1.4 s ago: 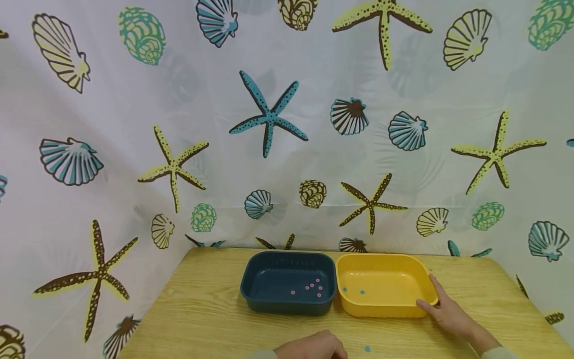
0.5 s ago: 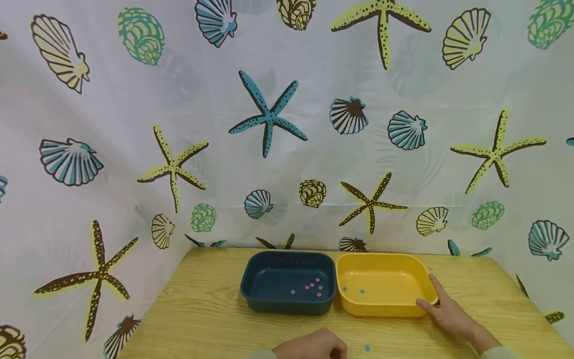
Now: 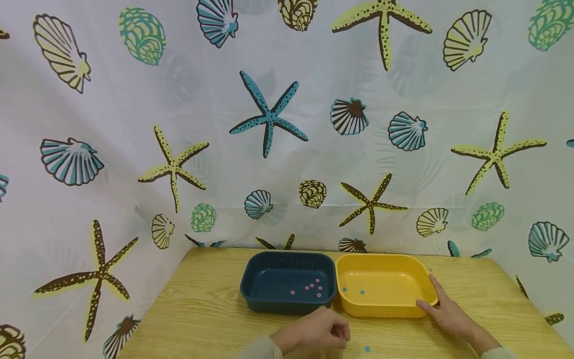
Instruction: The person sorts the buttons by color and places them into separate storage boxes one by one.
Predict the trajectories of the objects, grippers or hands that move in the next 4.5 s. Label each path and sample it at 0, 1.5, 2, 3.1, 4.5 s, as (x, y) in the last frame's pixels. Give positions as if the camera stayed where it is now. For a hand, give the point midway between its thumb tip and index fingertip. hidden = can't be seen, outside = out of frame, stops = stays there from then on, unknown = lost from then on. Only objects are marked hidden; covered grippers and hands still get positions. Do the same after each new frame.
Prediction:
left hand: (326, 326) (337, 276) (335, 274) (335, 268) (345, 307)

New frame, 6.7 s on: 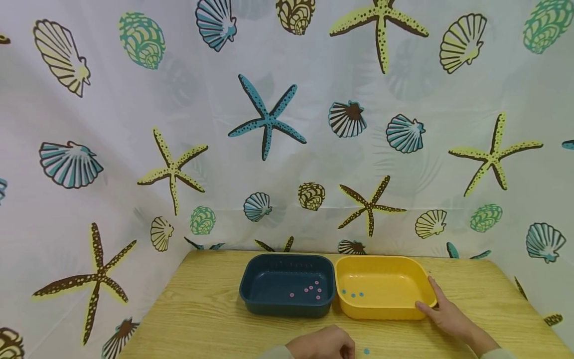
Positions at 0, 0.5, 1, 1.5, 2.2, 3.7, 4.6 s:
small blue button: hidden hidden hidden (348, 320) (350, 292) (349, 274) (346, 289)
left hand: (330, 346) (326, 340) (325, 324) (328, 306) (330, 281) (329, 265) (328, 269)

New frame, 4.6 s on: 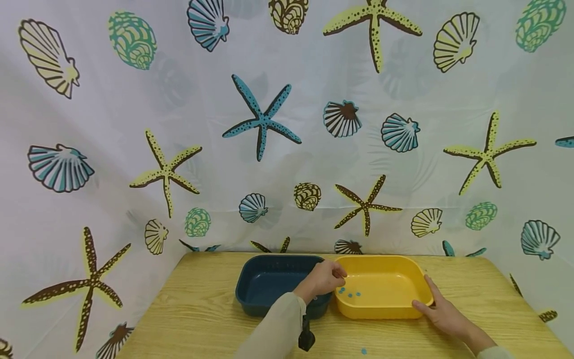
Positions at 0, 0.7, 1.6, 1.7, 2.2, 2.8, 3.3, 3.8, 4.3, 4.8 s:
left hand: (325, 269) (334, 313) outside outside outside outside (334, 352) (335, 337) (340, 309) (340, 288)

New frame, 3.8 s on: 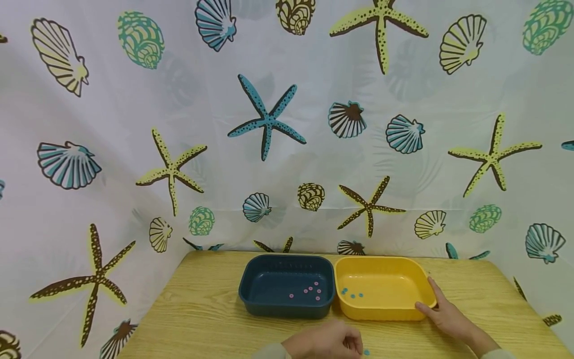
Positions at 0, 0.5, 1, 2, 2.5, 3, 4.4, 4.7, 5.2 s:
left hand: (338, 338) (343, 309) (343, 289) (349, 279) (349, 277) (349, 274) (345, 328) (345, 333) (346, 334)

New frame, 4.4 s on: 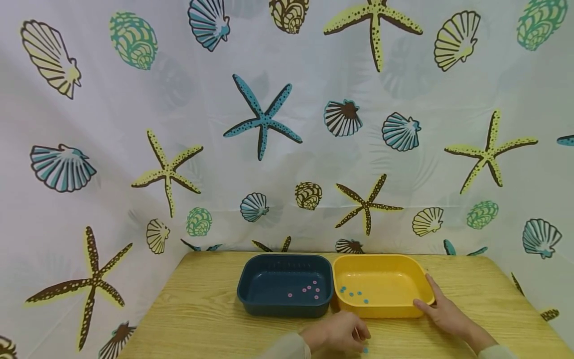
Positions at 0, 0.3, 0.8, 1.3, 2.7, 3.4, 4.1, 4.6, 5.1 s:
small blue button: (365, 350) (365, 350) (365, 350) (365, 350) (366, 351) (368, 340) (372, 305) (367, 286) (369, 278)
left hand: (344, 327) (344, 331) (345, 333) (344, 334) (342, 334) (345, 325) (350, 294) (345, 277) (348, 270)

